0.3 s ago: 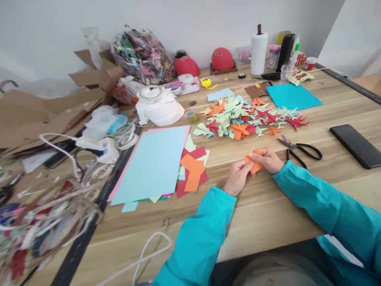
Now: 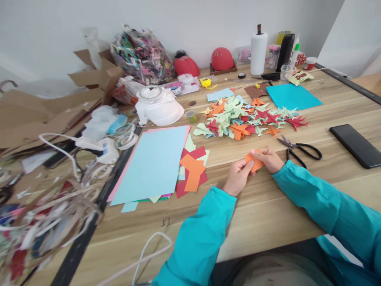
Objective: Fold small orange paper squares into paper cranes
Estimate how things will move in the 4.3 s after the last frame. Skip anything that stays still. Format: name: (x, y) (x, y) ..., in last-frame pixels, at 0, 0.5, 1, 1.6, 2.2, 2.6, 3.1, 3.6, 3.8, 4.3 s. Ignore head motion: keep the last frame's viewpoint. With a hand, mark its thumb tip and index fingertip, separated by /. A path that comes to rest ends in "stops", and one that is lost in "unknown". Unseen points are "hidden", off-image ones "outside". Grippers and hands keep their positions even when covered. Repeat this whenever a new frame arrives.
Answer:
small folded orange paper: (254, 162) (253, 160) (250, 155) (247, 152) (247, 150) (249, 157) stops
left hand: (256, 161)/(255, 173) (257, 161)/(256, 170) (255, 158)/(253, 171) (250, 155)/(251, 166) (247, 154)/(248, 153) (245, 154)/(243, 151) (245, 155)/(245, 152) (247, 154)/(248, 156) stops
right hand: (249, 152)/(250, 166) (250, 151)/(252, 164) (251, 149)/(258, 161) (251, 151)/(253, 154) (250, 150)/(251, 150) (249, 155)/(248, 150) stops

